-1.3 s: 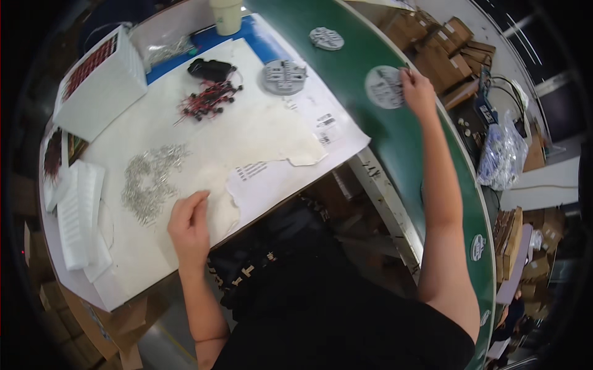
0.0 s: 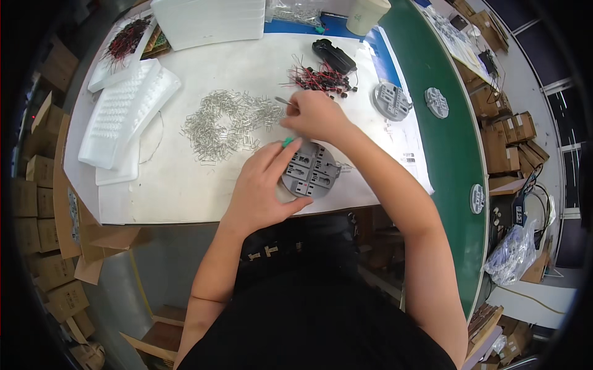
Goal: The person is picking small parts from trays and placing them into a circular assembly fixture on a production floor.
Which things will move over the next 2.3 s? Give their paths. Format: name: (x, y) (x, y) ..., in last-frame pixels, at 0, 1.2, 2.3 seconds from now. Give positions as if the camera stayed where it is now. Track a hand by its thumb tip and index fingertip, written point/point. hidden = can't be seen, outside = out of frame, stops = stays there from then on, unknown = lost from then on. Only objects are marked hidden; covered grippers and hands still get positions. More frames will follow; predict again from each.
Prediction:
metal tweezers: (288, 104) (339, 107) (312, 103)
right hand: (287, 125)/(292, 117) (314, 118)/(316, 114) (324, 113)/(324, 113)

